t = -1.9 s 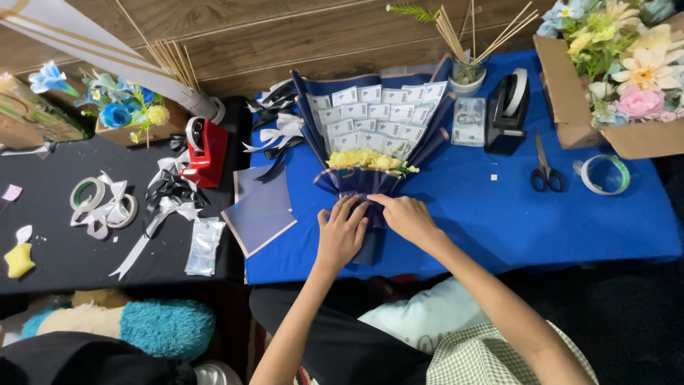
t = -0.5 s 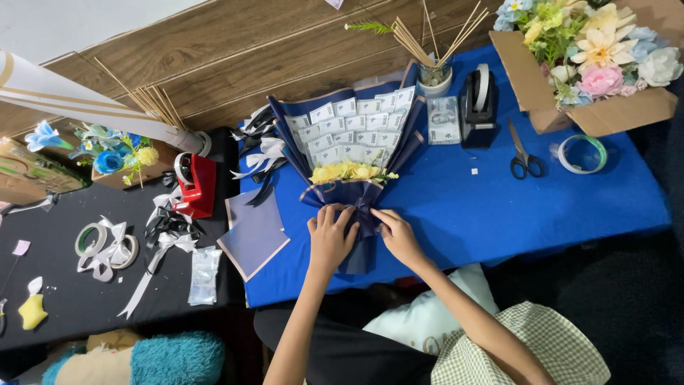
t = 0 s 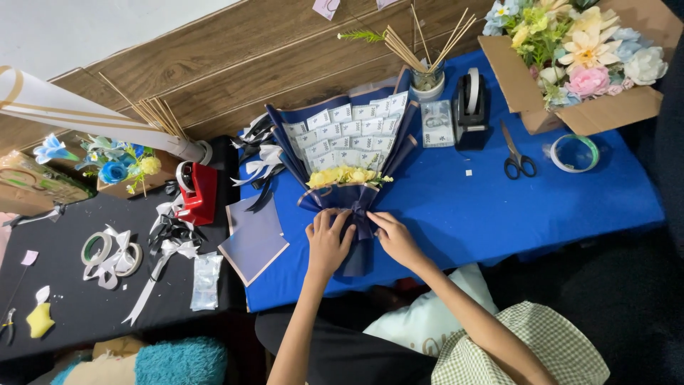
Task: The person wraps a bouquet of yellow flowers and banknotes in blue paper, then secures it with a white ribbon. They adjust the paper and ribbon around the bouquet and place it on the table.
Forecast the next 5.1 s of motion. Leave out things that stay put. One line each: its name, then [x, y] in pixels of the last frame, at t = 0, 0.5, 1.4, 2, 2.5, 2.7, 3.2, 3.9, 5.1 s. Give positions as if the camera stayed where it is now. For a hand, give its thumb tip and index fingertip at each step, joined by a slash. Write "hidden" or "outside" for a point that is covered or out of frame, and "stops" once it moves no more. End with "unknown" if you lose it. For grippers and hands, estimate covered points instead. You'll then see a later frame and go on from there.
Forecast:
left hand: [353, 226]/[350, 214] [356, 220]/[349, 214] [369, 234]/[352, 216] [370, 232]/[353, 216] [367, 234]/[352, 215] [367, 234]/[352, 214] [368, 235]/[353, 216] [368, 234]/[354, 215] [327, 230]/[318, 224]
right hand: [382, 229]/[365, 211] [379, 205]/[378, 199] [380, 191]/[382, 193] [379, 192]/[385, 191] [379, 192]/[380, 186] [378, 191]/[379, 188] [379, 190]/[380, 190] [378, 188]/[381, 189] [371, 213]/[372, 207]

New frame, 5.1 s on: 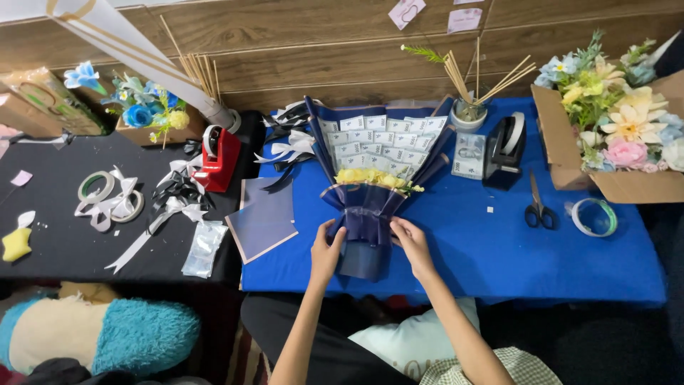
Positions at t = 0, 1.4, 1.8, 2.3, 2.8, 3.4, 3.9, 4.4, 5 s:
white ribbon strip: hidden hidden hidden [313, 113] [327, 103] [306, 63] [348, 158] [393, 191] [406, 222]
left hand: [345, 226]/[335, 219] [281, 217]/[286, 211] [286, 136]/[290, 132] [319, 118]/[311, 114] [321, 103]/[322, 108] [284, 44]/[292, 37] [329, 125]/[325, 128] [389, 194]/[386, 188] [368, 235]/[372, 230]
right hand: [391, 221]/[391, 216] [436, 214]/[431, 213] [444, 218]/[439, 220] unknown

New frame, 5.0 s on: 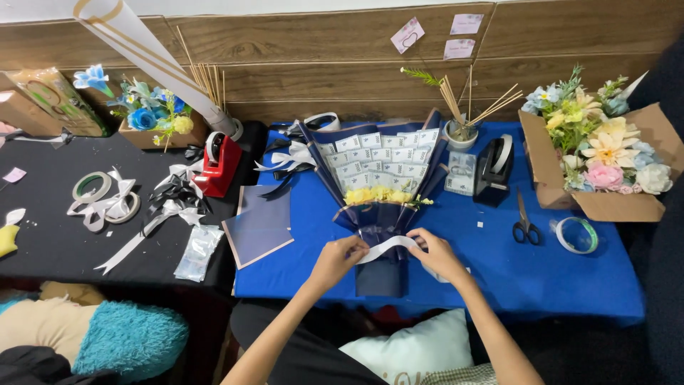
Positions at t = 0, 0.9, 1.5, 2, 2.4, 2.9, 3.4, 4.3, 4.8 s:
white ribbon strip: [403, 242] [398, 244] [402, 243] [444, 245] [435, 251] [426, 265] [421, 266] [415, 232] [385, 230]
left hand: [365, 253]/[369, 248] [368, 249]/[371, 248] [381, 237]/[384, 236] [346, 242]/[344, 245] [379, 263]/[342, 243] [363, 249]/[364, 254] [368, 251]/[364, 250] [354, 241]/[348, 221] [387, 247]/[386, 222]
right hand: [408, 249]/[404, 236] [412, 233]/[393, 229] [405, 241]/[404, 240] [443, 243]/[443, 231] [429, 245]/[429, 233] [408, 241]/[399, 236] [394, 247]/[391, 233] [432, 229]/[428, 221] [411, 210]/[406, 199]

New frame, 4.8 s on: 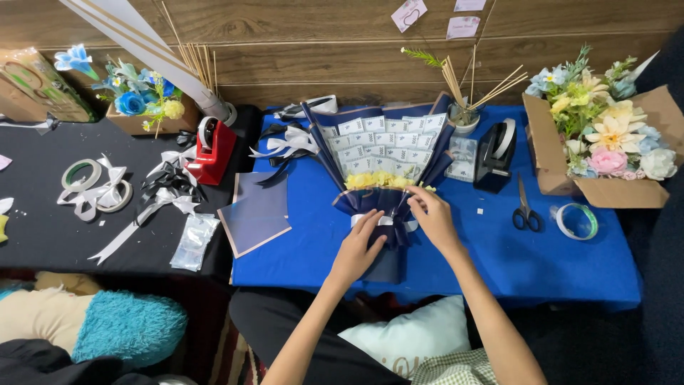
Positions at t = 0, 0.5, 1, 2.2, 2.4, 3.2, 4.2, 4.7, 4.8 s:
white ribbon strip: [383, 220] [375, 220] [383, 222] [386, 219] [388, 220] [410, 222] [380, 217] [420, 227] [419, 228]
left hand: [385, 237]/[384, 211] [387, 241]/[386, 226] [386, 235]/[387, 219] [387, 233]/[389, 223] [386, 236]/[388, 226] [384, 235]/[385, 224] [387, 236]/[385, 228] [388, 235]/[385, 223] [389, 234]/[386, 222]
right hand: [410, 199]/[405, 187] [388, 190]/[390, 190] [400, 190]/[394, 187] [435, 201]/[431, 194] [447, 226]/[447, 221] [438, 214]/[439, 214] [383, 218]/[375, 192] [456, 228]/[462, 207] [455, 227]/[459, 206]

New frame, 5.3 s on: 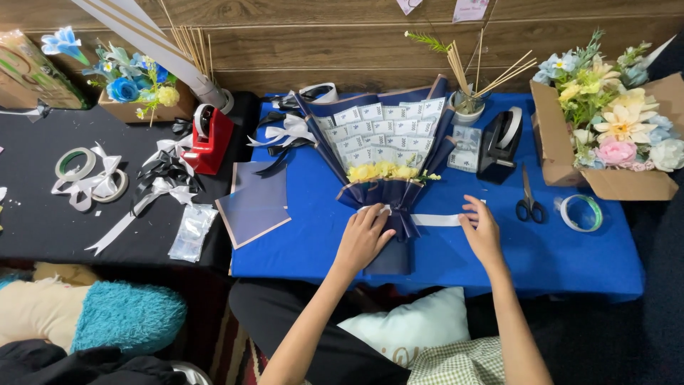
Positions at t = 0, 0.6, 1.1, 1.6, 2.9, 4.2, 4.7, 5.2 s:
white ribbon strip: [424, 220] [423, 219] [424, 220] [425, 220] [424, 220] [388, 211] stops
left hand: [394, 231]/[388, 212] [400, 236]/[389, 213] [386, 210]/[384, 208] [387, 214]/[387, 202] stops
right hand: [461, 216]/[464, 197] [448, 205]/[450, 187] [509, 193]/[511, 180] [506, 157]/[504, 159] [500, 170]/[502, 175] [397, 207]/[374, 172] [394, 202]/[367, 172] [393, 203]/[371, 172]

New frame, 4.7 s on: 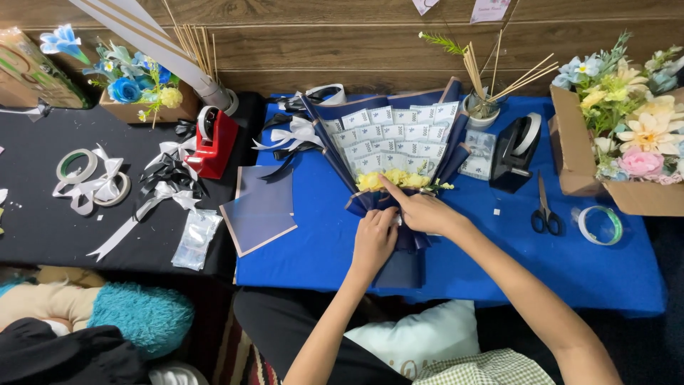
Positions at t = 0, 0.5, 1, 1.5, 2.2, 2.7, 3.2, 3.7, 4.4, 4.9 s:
white ribbon strip: [399, 220] [400, 221] [469, 231] [468, 231] [435, 232] [430, 229] [429, 228] [429, 231] [383, 221] [380, 221]
left hand: [394, 226]/[397, 211] [395, 226]/[398, 212] [396, 226]/[398, 215] [396, 226]/[397, 223] [396, 225]/[398, 224] [424, 265]/[422, 242] [408, 266]/[417, 254] stops
right hand: [408, 213]/[380, 180] [407, 212]/[384, 180] [405, 220]/[383, 180] [406, 212]/[382, 172] [438, 211]/[437, 178] [464, 228]/[467, 225] [465, 220]/[463, 220] [455, 229]/[453, 231] [394, 220]/[398, 218] [392, 211]/[391, 221]

